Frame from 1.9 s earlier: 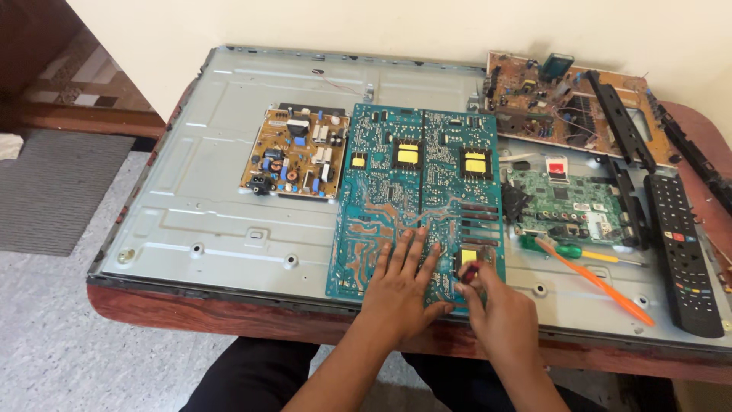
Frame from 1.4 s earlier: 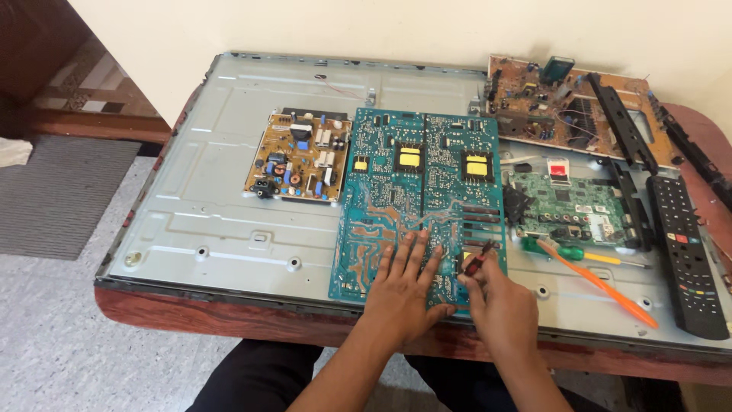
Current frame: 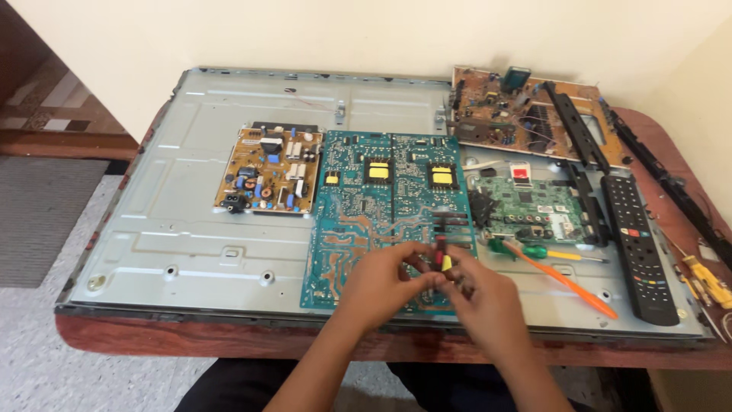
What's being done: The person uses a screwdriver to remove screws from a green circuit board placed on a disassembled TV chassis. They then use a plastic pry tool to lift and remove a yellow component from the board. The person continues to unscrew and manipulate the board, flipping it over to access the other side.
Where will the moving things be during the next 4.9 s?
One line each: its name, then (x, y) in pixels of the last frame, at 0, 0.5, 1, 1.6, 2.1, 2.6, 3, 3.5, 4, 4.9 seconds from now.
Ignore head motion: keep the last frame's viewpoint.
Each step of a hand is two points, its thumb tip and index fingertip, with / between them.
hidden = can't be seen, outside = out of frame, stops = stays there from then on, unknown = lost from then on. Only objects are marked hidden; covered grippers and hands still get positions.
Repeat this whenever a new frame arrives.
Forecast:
red-handled metal scraper tool: (439, 257) (413, 237) (405, 249) (403, 247) (402, 245) (405, 247) (408, 248) (408, 248) (389, 257) (383, 257)
orange toothbrush: (560, 278) (566, 278) (526, 280) (495, 295) (493, 304) (482, 313) (489, 326) (489, 325) (461, 293) (473, 284)
left hand: (438, 281)/(431, 259) (417, 250)/(414, 264) (410, 258)/(411, 275) (408, 258)/(411, 273) (408, 258)/(411, 274) (410, 257)/(411, 274) (411, 259)/(412, 275) (411, 262)/(410, 277) (388, 245)/(398, 266) (385, 242)/(393, 261)
right hand: (439, 283)/(442, 243) (586, 296)/(592, 270) (539, 288)/(531, 278) (513, 301)/(505, 293) (515, 308)/(503, 299) (506, 313)/(494, 304) (508, 319)/(494, 311) (511, 317)/(496, 309) (485, 293)/(468, 278) (499, 285)/(484, 270)

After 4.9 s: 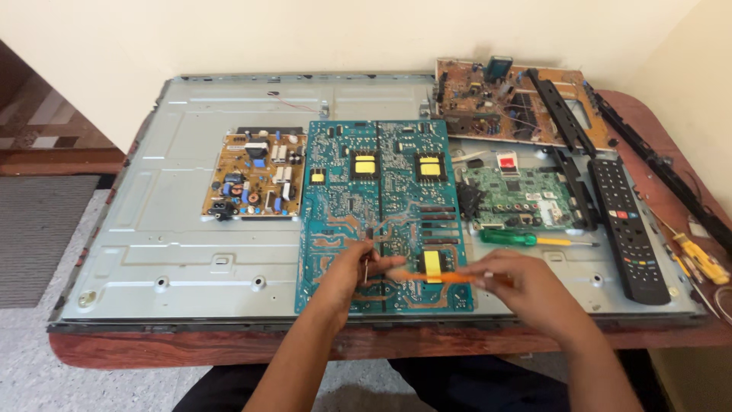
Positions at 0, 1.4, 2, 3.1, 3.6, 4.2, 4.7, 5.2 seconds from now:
red-handled metal scraper tool: (367, 256) (400, 242) (411, 257) (435, 261) (440, 272) stops
orange toothbrush: (455, 278) (515, 284) (523, 271) stops
left hand: (368, 241)/(377, 259) (402, 254)/(414, 264) (410, 271)/(418, 271) (408, 303)/(406, 254) stops
right hand: (482, 277)/(467, 263) (504, 288)/(503, 272) (402, 286)/(411, 257) (423, 280)/(432, 265) stops

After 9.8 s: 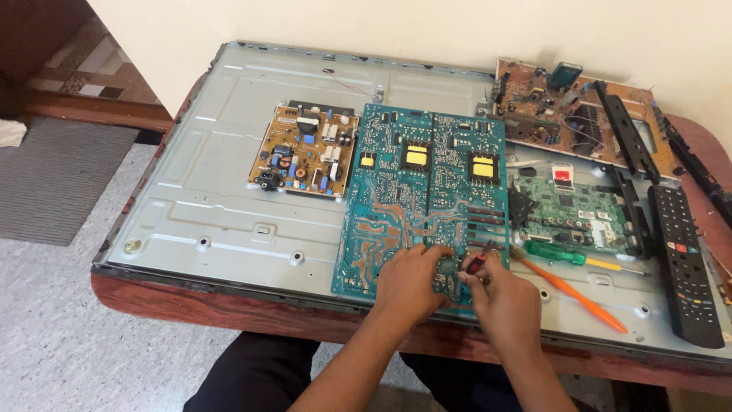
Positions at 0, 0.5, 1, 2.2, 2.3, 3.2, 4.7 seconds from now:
red-handled metal scraper tool: (476, 264) (483, 278) (475, 281) (499, 278) (484, 278) (462, 278) (464, 277)
right hand: (465, 277)/(475, 270) (469, 292)/(475, 277) (472, 296)/(469, 285) (472, 292)/(469, 278) (467, 288)/(462, 278) stops

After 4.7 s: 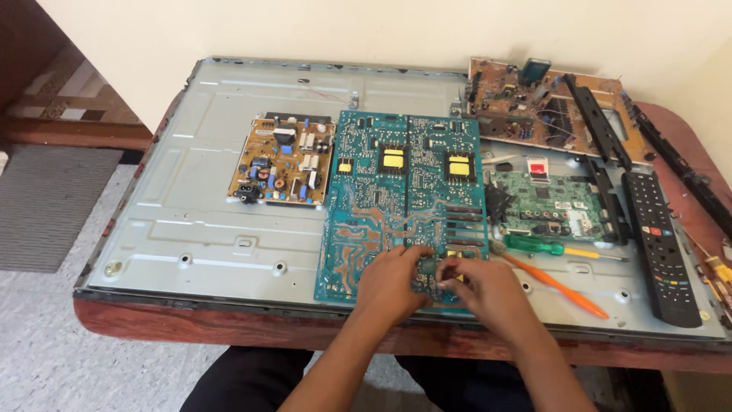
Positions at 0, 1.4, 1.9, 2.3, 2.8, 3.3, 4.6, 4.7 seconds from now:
red-handled metal scraper tool: (448, 272) (443, 274) (461, 269) (464, 271) (448, 269) (447, 262) (420, 234) (423, 234)
orange toothbrush: (554, 283) (554, 283) (554, 283) (554, 283) (554, 283) (554, 283) (564, 258) (558, 264)
left hand: (429, 308)/(430, 253) (428, 306)/(430, 252) (429, 304)/(432, 249) (431, 303)/(433, 248) (432, 305)/(434, 250) (446, 297)/(442, 261) (427, 248)/(431, 250) (428, 249)/(432, 250)
right hand: (451, 283)/(451, 273) (448, 285)/(447, 274) (450, 285)/(450, 278) (449, 287)/(446, 278) (448, 285)/(450, 273) (447, 285)/(441, 266) (583, 276)/(567, 254) (580, 285)/(568, 263)

